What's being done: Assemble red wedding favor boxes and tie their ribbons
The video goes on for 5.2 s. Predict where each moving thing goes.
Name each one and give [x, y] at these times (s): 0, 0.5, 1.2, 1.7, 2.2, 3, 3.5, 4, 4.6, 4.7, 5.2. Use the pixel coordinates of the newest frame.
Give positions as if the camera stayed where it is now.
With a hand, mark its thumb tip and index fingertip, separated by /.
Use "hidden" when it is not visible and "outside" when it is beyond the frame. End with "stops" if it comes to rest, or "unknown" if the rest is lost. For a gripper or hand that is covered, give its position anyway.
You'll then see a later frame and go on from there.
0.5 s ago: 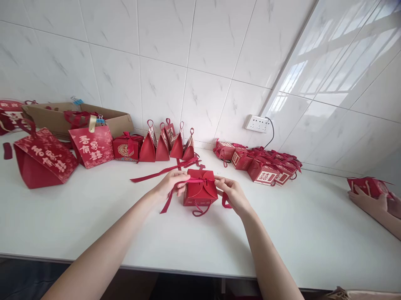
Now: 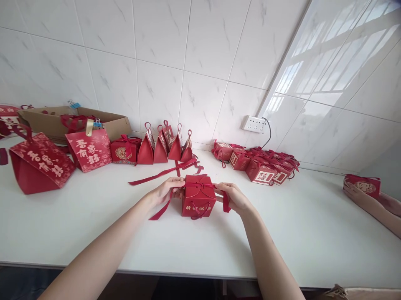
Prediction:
left hand: [187, 184]/[178, 188] [187, 185]/[179, 192] [185, 187]/[174, 192] [186, 189]/[175, 194] [183, 191]/[173, 196] [183, 191]/[174, 197] [184, 191]/[173, 197] [183, 190]/[172, 195] [181, 183]/[166, 188] [184, 179]/[171, 184] [199, 203]/[186, 211]
right hand: [214, 185]/[216, 190] [215, 190]/[225, 196] [217, 194]/[228, 199] [215, 196]/[227, 200] [216, 194]/[227, 202] [217, 195]/[226, 203] [217, 195]/[226, 203] [218, 195]/[227, 202] [220, 175]/[227, 187] [216, 169]/[223, 180] [201, 162]/[212, 164]

